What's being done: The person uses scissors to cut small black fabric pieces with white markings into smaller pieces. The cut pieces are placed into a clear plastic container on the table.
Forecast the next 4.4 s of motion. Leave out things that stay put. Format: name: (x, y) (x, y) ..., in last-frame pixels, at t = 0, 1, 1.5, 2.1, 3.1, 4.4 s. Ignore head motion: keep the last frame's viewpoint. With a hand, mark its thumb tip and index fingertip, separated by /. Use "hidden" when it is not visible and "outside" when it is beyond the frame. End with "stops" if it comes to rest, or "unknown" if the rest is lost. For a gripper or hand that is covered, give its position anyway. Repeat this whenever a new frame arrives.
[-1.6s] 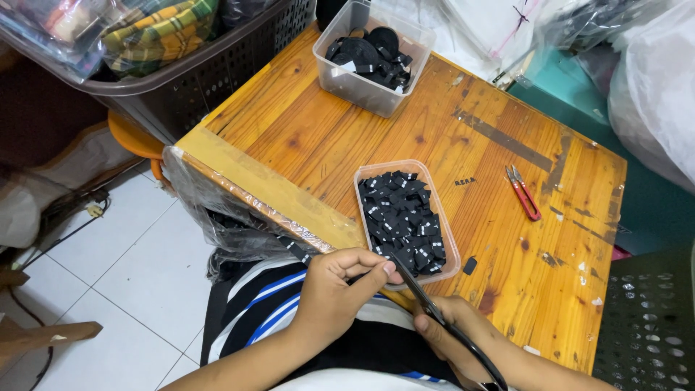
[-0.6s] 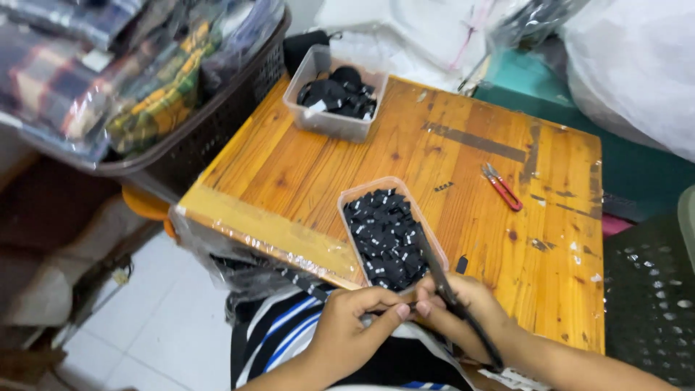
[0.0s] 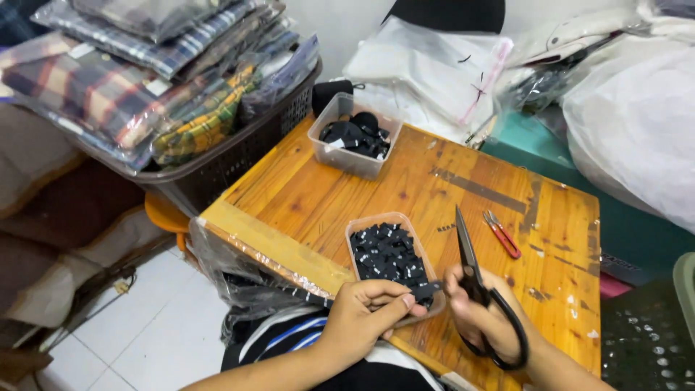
large black scissors: (478, 288) (444, 338) (450, 334) (455, 332) (452, 327) (474, 332)
black fabric label strip: (400, 295) (382, 283) (392, 280) (395, 281) (392, 275) (396, 269)
left hand: (412, 298)/(417, 302) (389, 287)/(398, 293) (395, 282)/(407, 290) (393, 284)/(404, 280) (396, 279)/(404, 282) (395, 278)/(401, 283)
right hand: (449, 296)/(449, 298) (473, 357)/(446, 369) (472, 338)/(446, 366) (487, 331)/(452, 355) (453, 327)/(448, 345) (481, 388)/(469, 352)

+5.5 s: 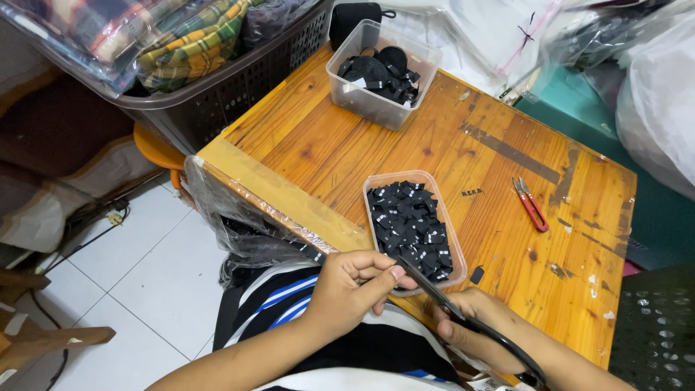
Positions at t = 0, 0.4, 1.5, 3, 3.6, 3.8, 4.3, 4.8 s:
large black scissors: (462, 317) (465, 313) (473, 319) (462, 308) (475, 294) (488, 288) (467, 315) (468, 317)
black fabric label strip: (391, 261) (398, 261) (396, 256) (397, 256) (413, 295) (415, 291) (393, 253) (390, 252)
left hand: (401, 270)/(406, 279) (399, 267)/(405, 277) (393, 267)/(401, 273) (396, 259)/(409, 259) (430, 314)/(427, 282) (424, 300)/(422, 303) (389, 259)/(394, 268) (386, 259)/(387, 267)
right hand: (436, 323)/(457, 337) (437, 320)/(456, 333) (483, 387)/(449, 330) (426, 316)/(456, 327) (434, 295)/(431, 299) (446, 283)/(443, 285) (456, 358)/(447, 332) (464, 361)/(458, 333)

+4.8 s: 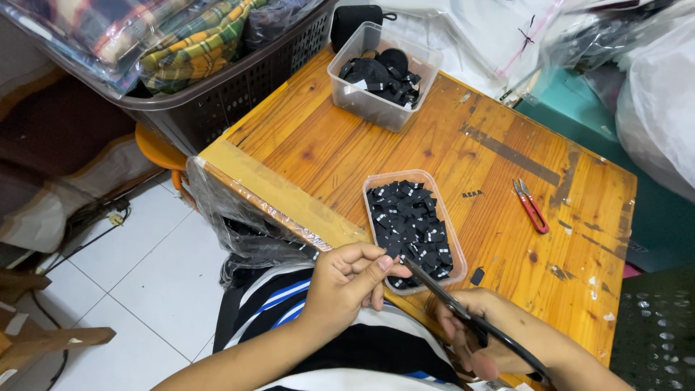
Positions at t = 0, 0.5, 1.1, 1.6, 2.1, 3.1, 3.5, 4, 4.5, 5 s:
large black scissors: (469, 318) (465, 319) (459, 315) (458, 315) (474, 305) (460, 325) (458, 325) (456, 320) (469, 304) (464, 318)
black fabric label strip: (392, 253) (393, 257) (393, 257) (392, 259) (394, 310) (389, 249) (392, 258) (391, 258) (412, 292) (388, 309)
left hand: (388, 260)/(388, 268) (398, 268)/(405, 277) (399, 268)/(405, 279) (397, 269)/(404, 278) (425, 313)/(420, 320) (383, 255)/(391, 263) (396, 269)/(402, 278) (399, 267)/(402, 276) (419, 311)/(424, 281) (367, 249)/(374, 241)
right hand: (466, 362)/(460, 335) (453, 344)/(459, 338) (433, 318)/(453, 335) (431, 320)/(450, 336) (427, 311)/(430, 299) (449, 383)/(448, 339) (455, 377)/(451, 343) (427, 325)/(453, 342) (427, 311)/(427, 301) (424, 322)/(430, 328)

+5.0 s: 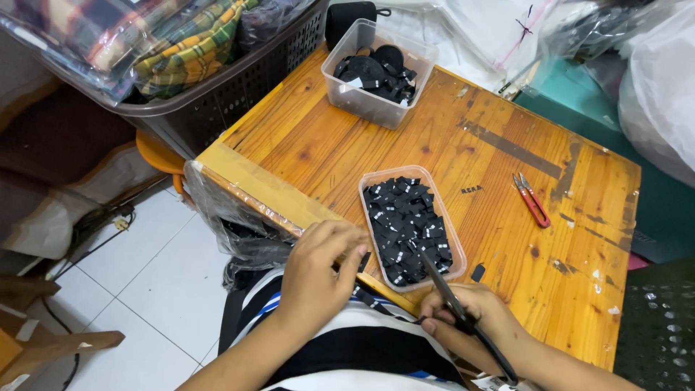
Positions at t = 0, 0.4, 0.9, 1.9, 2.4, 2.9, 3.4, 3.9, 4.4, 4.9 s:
large black scissors: (462, 315) (466, 309) (491, 288) (467, 317) (450, 314) (449, 308) (473, 294) (489, 287) (467, 317) (470, 318)
black fabric label strip: (386, 307) (384, 303) (426, 279) (394, 256) (392, 262) (389, 259) (369, 289) (412, 291) (390, 258) (391, 257)
shallow clear container of cut labels: (412, 227) (412, 227) (402, 230) (387, 235) stops
left hand: (362, 248)/(369, 239) (366, 247)/(363, 252) (387, 254)/(385, 233) (394, 262)/(404, 266) (389, 268)/(400, 275) (392, 267)/(403, 273) (403, 284)/(413, 286) (417, 297)/(423, 305) (388, 265)/(407, 273) (386, 263)/(404, 274)
right hand: (422, 319)/(428, 326) (427, 315)/(433, 321) (449, 283)/(448, 285) (443, 308)/(450, 332) (456, 325)/(441, 340) (445, 307)/(447, 339) (444, 304)/(432, 290) (450, 297)/(454, 295) (464, 373)/(458, 339) (456, 367)/(464, 338)

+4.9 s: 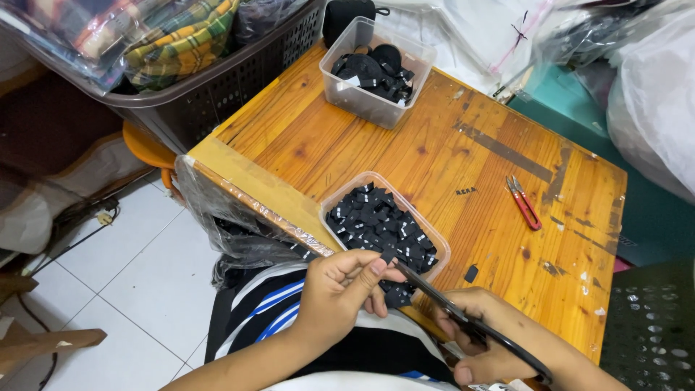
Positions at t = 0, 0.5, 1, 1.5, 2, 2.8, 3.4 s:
large black scissors: (465, 319) (465, 321) (459, 320) (456, 320) (447, 312) (458, 291) (463, 302)
black fabric label strip: (387, 257) (391, 262) (390, 268) (390, 266) (360, 234) (370, 247) (385, 301)
left hand: (383, 263)/(399, 275) (390, 269)/(407, 279) (395, 273)/(410, 290) (395, 273)/(408, 289) (354, 236)/(369, 243) (370, 249)/(381, 252) (421, 300)/(428, 313)
right hand: (451, 368)/(457, 339) (435, 356)/(459, 339) (427, 325)/(450, 340) (423, 328)/(451, 342) (414, 328)/(397, 319) (438, 304)/(414, 287) (416, 301)/(423, 301)

